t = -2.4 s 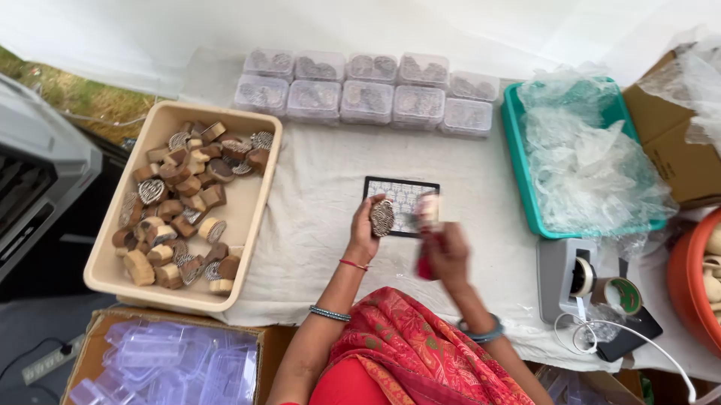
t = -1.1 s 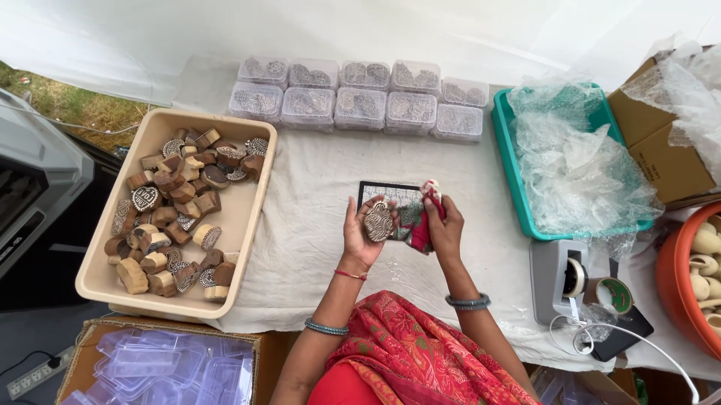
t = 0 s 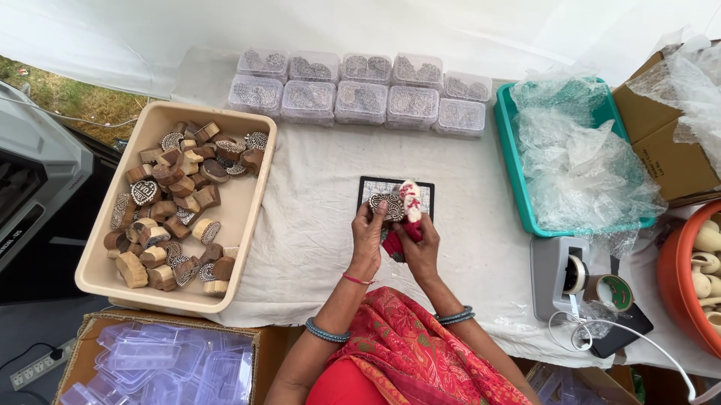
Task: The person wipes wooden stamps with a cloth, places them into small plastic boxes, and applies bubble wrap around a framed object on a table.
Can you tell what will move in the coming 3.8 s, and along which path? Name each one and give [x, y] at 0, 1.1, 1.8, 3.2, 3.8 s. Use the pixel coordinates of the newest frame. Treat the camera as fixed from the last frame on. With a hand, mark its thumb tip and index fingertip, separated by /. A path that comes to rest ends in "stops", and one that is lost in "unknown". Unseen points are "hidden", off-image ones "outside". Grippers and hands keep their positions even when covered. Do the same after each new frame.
dark oval carved wooden stamp: [388, 207] [386, 215] [382, 216] [392, 236] [372, 219]
red floral cloth: [407, 220] [405, 228] [410, 213] [411, 234] [405, 257]
left hand: [382, 203]/[385, 198] [386, 218]/[382, 199] [364, 209]/[380, 205] [388, 219]/[391, 201] [354, 203]/[368, 200]
right hand: [395, 223]/[404, 213] [409, 211]/[398, 212] [402, 219]/[403, 205] [412, 213]/[411, 206] [398, 249]/[398, 241]

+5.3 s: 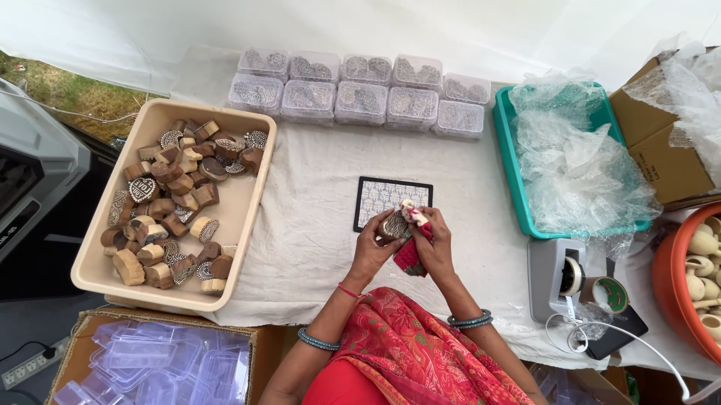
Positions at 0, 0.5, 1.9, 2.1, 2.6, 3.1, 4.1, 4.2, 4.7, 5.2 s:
dark oval carved wooden stamp: [393, 226] [394, 232] [410, 228] [406, 226] [401, 216] [463, 211] [468, 208] stops
red floral cloth: [412, 239] [416, 238] [425, 234] [421, 238] [414, 259] stops
round pale wooden stamp: [204, 228] [204, 228] [204, 228] [204, 228] [204, 228] [204, 228] [204, 228] [204, 228] [208, 224] [219, 218]
left hand: [404, 238]/[393, 208] [401, 245]/[392, 216] [403, 232]/[408, 211] [398, 229]/[402, 211] [403, 231]/[390, 207] [359, 256]/[355, 241] [217, 251]/[214, 247] [199, 250]/[192, 243] [199, 234]/[187, 227] [207, 203]/[187, 188]
right hand: [413, 225]/[411, 213] [420, 230]/[413, 217] [429, 205]/[418, 204] [428, 207]/[415, 209] [401, 246]/[417, 202] [455, 217]/[471, 202] [394, 274]/[399, 253] [400, 269]/[402, 251] [406, 264]/[411, 248] [405, 263]/[411, 247]

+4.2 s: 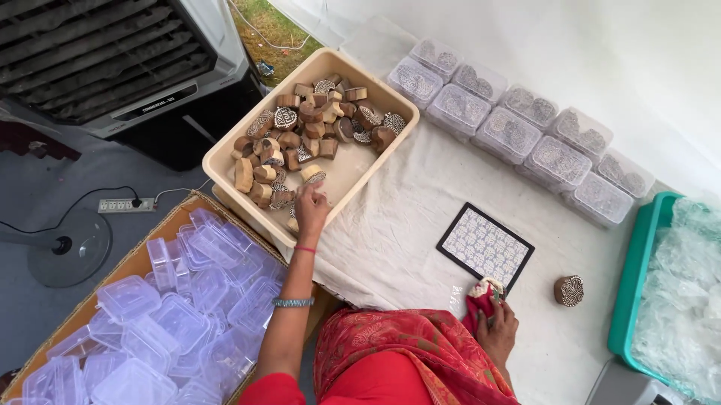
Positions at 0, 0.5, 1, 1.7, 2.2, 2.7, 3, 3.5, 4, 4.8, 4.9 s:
snowflake wooden stamp: [328, 216] [328, 216] [328, 216] [328, 216] [319, 211] [409, 214] [427, 228] [458, 251] [488, 273] [523, 276] [519, 272]
red floral cloth: [482, 301] [482, 301] [482, 301] [482, 301] [482, 301] [496, 312] [471, 280] [467, 275] [499, 291] [524, 285] [518, 284]
round pale wooden stamp: [313, 174] [327, 173] [343, 174] stops
left hand: [323, 194]/[321, 185] [324, 179]/[317, 167] [343, 157]/[336, 136] [326, 174]/[330, 165] [326, 212]/[320, 199] [395, 193]/[423, 200] [470, 236]/[485, 254] [467, 232]/[480, 245] [486, 247]/[496, 259] [524, 294]/[527, 259] [522, 290]/[525, 256]
right hand: [480, 312]/[492, 297] [488, 311]/[501, 300] [487, 309]/[501, 298] [488, 310]/[500, 299] [487, 312]/[500, 301] [508, 312]/[520, 302] [489, 290]/[496, 277] [482, 282]/[489, 269] [517, 287]/[525, 280] [547, 276]/[547, 268] [536, 277]/[541, 267]

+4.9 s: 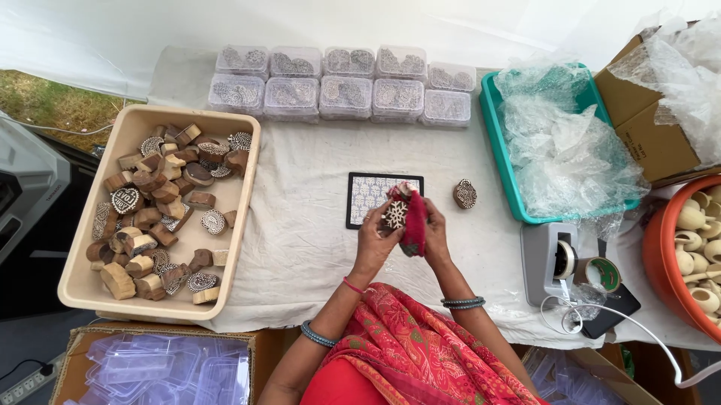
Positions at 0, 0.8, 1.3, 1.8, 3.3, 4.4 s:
snowflake wooden stamp: [395, 215] [391, 216] [392, 217] [390, 221] [386, 224] [403, 231]
red floral cloth: [412, 219] [407, 229] [415, 219] [417, 224] [399, 216] [419, 234]
left hand: [404, 228]/[392, 199] [406, 230]/[385, 203] [407, 231]/[394, 204] [407, 235]/[390, 205] [400, 232]/[385, 197] [416, 245]/[403, 212]
right hand: [410, 210]/[411, 199] [409, 224]/[406, 208] [417, 211]/[414, 201] [415, 213]/[413, 205] [408, 233]/[401, 211] [424, 215]/[407, 210]

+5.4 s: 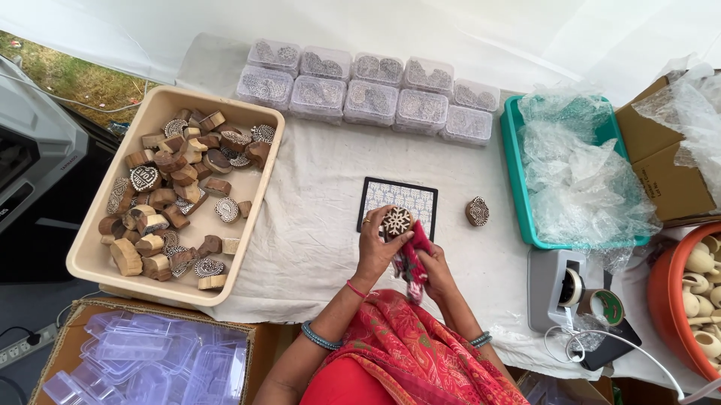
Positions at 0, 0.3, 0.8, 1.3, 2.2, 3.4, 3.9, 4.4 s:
snowflake wooden stamp: [395, 222] [400, 230] [403, 233] [408, 234] [450, 219] [456, 210] stops
red floral cloth: [415, 259] [428, 239] [434, 242] [442, 266] [448, 261] stops
left hand: [413, 236]/[394, 208] [412, 242]/[400, 215] [417, 246]/[402, 217] [420, 251]/[411, 218] [314, 298]/[305, 284] outside outside outside
right hand: [418, 248]/[411, 240] [430, 239]/[430, 224] [433, 241]/[432, 231] [441, 254]/[452, 235] [445, 227]/[454, 209] [437, 216]/[449, 199] [439, 217]/[453, 200] [447, 223]/[459, 203]

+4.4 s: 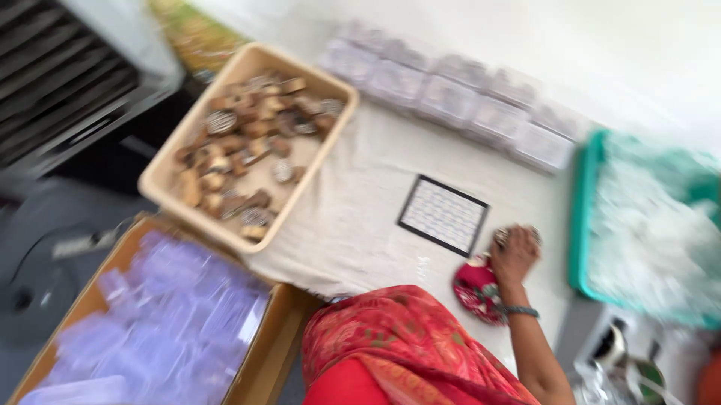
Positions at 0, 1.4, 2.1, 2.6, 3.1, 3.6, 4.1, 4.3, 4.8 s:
red floral cloth: [479, 288] [479, 288] [479, 288] [490, 277] [438, 221] [454, 222] [479, 232] [471, 222] [487, 242]
clear lidded plastic box: [77, 393] [450, 212] [441, 228] [448, 224] [434, 215] [435, 224] [435, 208] [441, 220] [450, 215]
left hand: [133, 354]/[95, 376] [411, 206]/[433, 198] [417, 208]/[431, 211] [423, 224]/[422, 216] [430, 238]/[431, 219] [433, 240]/[431, 218] [417, 223]/[413, 210] [431, 233]/[431, 214] [422, 217]/[430, 197]
right hand: [494, 242]/[513, 225] [499, 224]/[475, 213] [440, 264]/[445, 239] [492, 283]/[502, 272] [441, 230]/[451, 214] [460, 220]/[468, 208] [488, 228]/[498, 215] [472, 211]/[485, 196] [493, 238]/[504, 218]

